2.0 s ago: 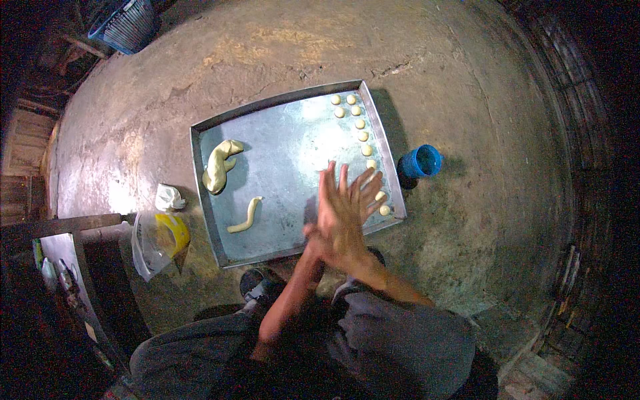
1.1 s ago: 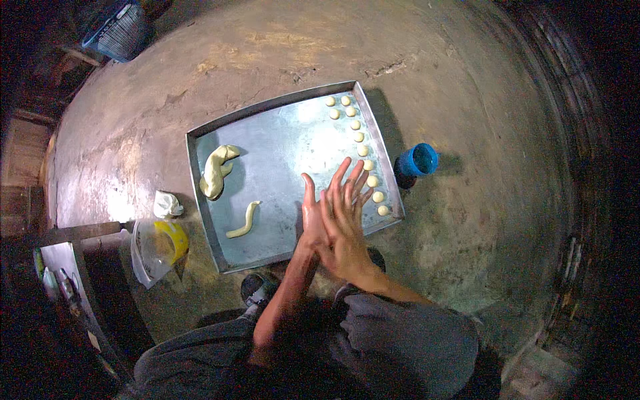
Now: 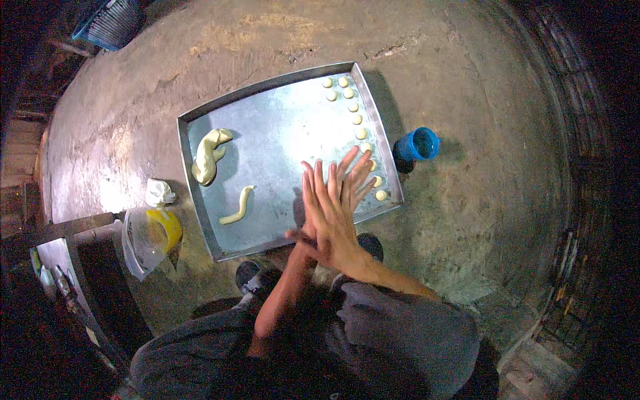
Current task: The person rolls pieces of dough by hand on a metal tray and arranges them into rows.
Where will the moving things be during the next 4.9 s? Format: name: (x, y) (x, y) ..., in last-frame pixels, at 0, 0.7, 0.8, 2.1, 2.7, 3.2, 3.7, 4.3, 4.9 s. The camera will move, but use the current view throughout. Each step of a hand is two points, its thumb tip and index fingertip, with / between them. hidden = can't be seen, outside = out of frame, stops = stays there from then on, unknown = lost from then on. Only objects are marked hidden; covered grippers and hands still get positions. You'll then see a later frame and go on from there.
left hand: (308, 164)/(356, 150) (308, 161)/(358, 151) (309, 157)/(361, 148) (323, 165)/(358, 155) (307, 162)/(352, 150) (326, 171)/(361, 163) (313, 172)/(350, 160) (300, 166)/(339, 152) (302, 176)/(351, 158)
right hand: (286, 224)/(312, 166) (294, 223)/(326, 166) (298, 227)/(328, 172) (313, 188)/(347, 149) (314, 214)/(335, 172) (329, 175)/(365, 144) (308, 187)/(338, 149) (297, 232)/(313, 183) (296, 192)/(327, 153)

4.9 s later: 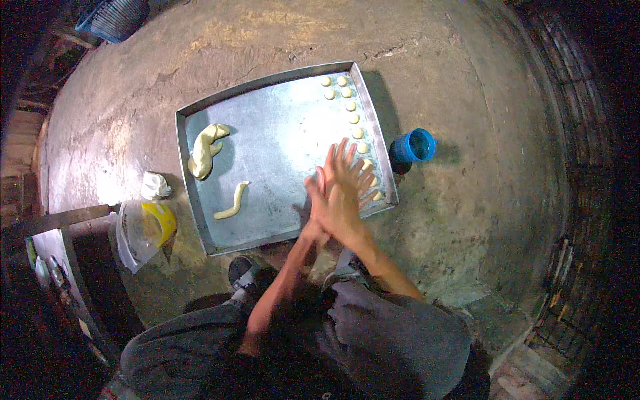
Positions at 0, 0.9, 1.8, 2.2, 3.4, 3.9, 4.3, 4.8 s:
small pale dough ball: hidden hidden hidden (335, 208) hidden hidden hidden (322, 201)
left hand: (304, 172)/(354, 157) (308, 162)/(359, 153) (303, 163)/(343, 147) (315, 160)/(360, 153) unknown
right hand: (297, 187)/(330, 150) (283, 220)/(310, 170) (300, 219)/(328, 173) (314, 206)/(347, 167) (314, 189)/(349, 148) (301, 182)/(334, 139) (289, 212)/(324, 156) (338, 164)/(359, 116)

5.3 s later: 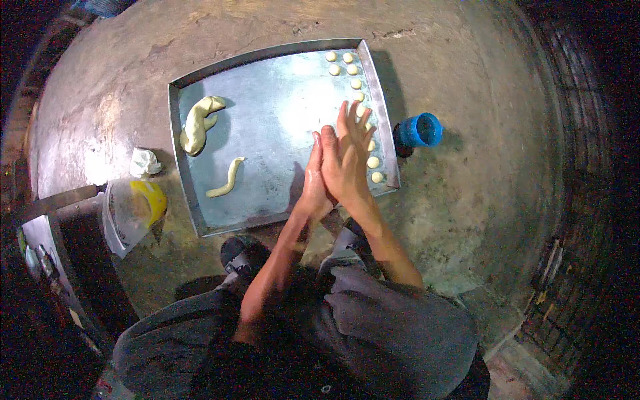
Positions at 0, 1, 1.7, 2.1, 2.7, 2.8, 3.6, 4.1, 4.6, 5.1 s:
left hand: (304, 135)/(346, 123) (299, 136)/(352, 123) (302, 133)/(344, 122) (303, 139)/(346, 128) (292, 135)/(342, 125) (286, 130)/(341, 115) (309, 134)/(346, 128) (309, 137)/(346, 133) (292, 135)/(348, 122) (299, 126)/(349, 116)
right hand: (321, 130)/(343, 103) (308, 168)/(343, 128) (293, 188)/(326, 138) (301, 182)/(332, 136) (289, 173)/(309, 127) (288, 200)/(305, 151) (288, 196)/(314, 146) (299, 163)/(338, 121) (276, 174)/(301, 126) (294, 173)/(331, 131)

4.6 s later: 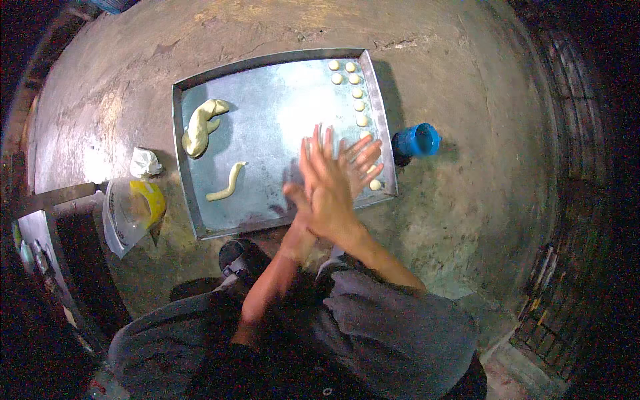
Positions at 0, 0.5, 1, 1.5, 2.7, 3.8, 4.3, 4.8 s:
left hand: (309, 142)/(361, 133) (316, 134)/(362, 128) (310, 141)/(355, 141) (318, 144)/(361, 137) (315, 143)/(362, 136) (294, 131)/(359, 126) (285, 139)/(346, 124) (287, 138)/(351, 129)
right hand: (292, 177)/(319, 133) (309, 178)/(345, 141) (320, 159)/(358, 127) (271, 200)/(296, 136) (281, 220)/(298, 153) (369, 135)/(380, 93) (283, 174)/(308, 113) (282, 180)/(306, 114)

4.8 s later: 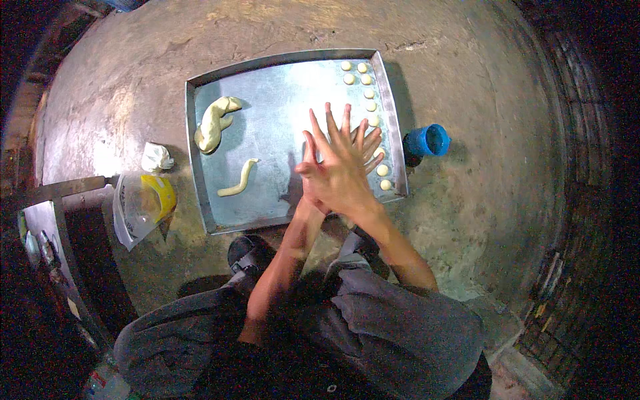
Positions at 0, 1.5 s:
left hand: (294, 135)/(358, 125) (320, 122)/(315, 116)
right hand: (289, 175)/(313, 110) (357, 159)/(327, 156)

